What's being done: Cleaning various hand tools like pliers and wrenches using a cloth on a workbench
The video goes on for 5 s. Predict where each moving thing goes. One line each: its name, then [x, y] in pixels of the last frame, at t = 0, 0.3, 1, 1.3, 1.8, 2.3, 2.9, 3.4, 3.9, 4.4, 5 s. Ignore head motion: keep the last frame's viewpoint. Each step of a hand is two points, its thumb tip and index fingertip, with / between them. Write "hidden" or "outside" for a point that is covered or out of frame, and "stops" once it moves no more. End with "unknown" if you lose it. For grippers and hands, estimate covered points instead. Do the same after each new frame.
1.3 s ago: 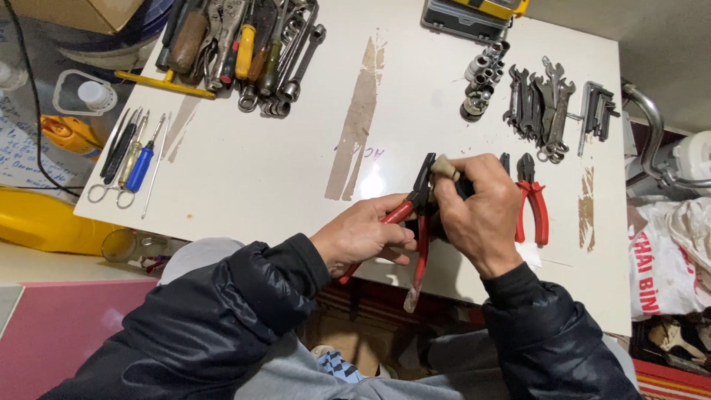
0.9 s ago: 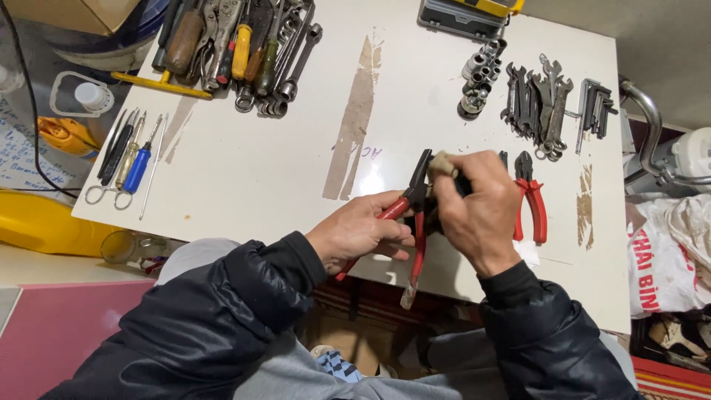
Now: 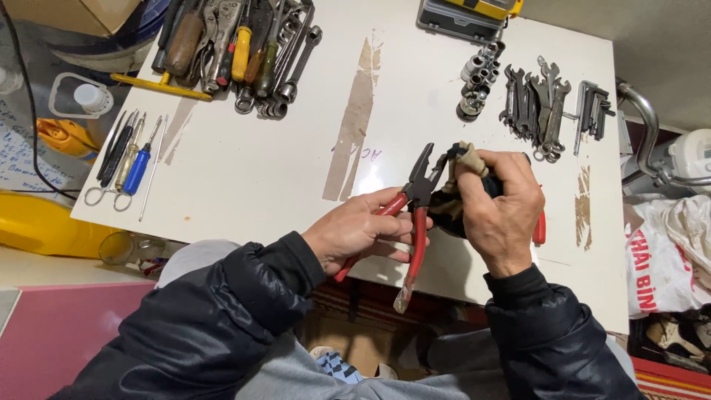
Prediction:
red-handled combination pliers: [412, 202] [413, 207] [404, 207] [398, 209] [408, 208] [408, 202] [416, 215] [400, 212] [406, 206] [406, 215] [407, 215]
beige and black cloth: [458, 189] [457, 180] [433, 183] [422, 198] [441, 184] [458, 192] [461, 198] [423, 194] [441, 188] [426, 193] [429, 197]
left hand: [411, 228]/[428, 198] [413, 231]/[431, 204] [406, 232]/[420, 204] [406, 231]/[420, 198] [411, 234]/[425, 203] [416, 215]/[427, 208] [413, 254]/[414, 201] [403, 239]/[408, 231] [407, 239]/[418, 224] [402, 248]/[414, 238] [402, 250]/[416, 238]
right hand: [465, 168]/[464, 160] [453, 176]/[449, 167] [426, 186]/[428, 169] [417, 201]/[413, 193] [434, 184]/[429, 181] [462, 160]/[457, 158] [462, 170]/[467, 163] [428, 189]/[422, 186] [452, 171]/[446, 172] [429, 183]/[430, 168] [430, 176]/[427, 175]

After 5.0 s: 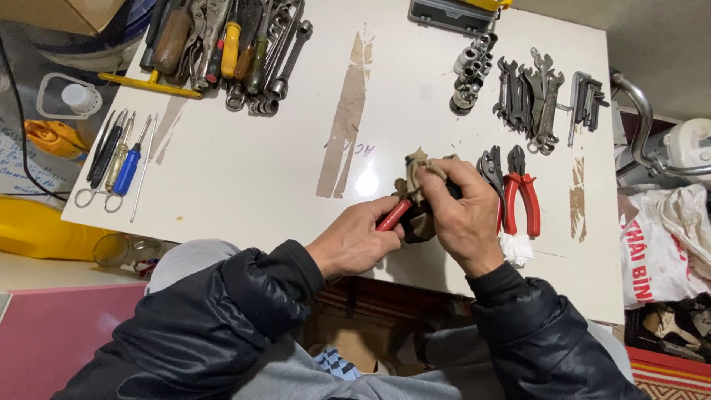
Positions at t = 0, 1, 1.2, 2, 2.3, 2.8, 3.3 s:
beige and black cloth: [420, 191] [432, 199] [431, 200] [418, 204] [426, 205] [444, 181] [407, 192]
left hand: [394, 245]/[408, 233] [396, 243]/[412, 223] [391, 242]/[406, 223] [393, 235]/[394, 234] [397, 245]/[414, 241] [384, 237]/[388, 225] [383, 239]/[383, 236]
right hand: [420, 170]/[417, 170] [438, 166]/[450, 153] [438, 161]/[442, 157] [411, 175]/[407, 170] [414, 186]/[414, 174] [455, 151]/[452, 145] [405, 182]/[401, 177]

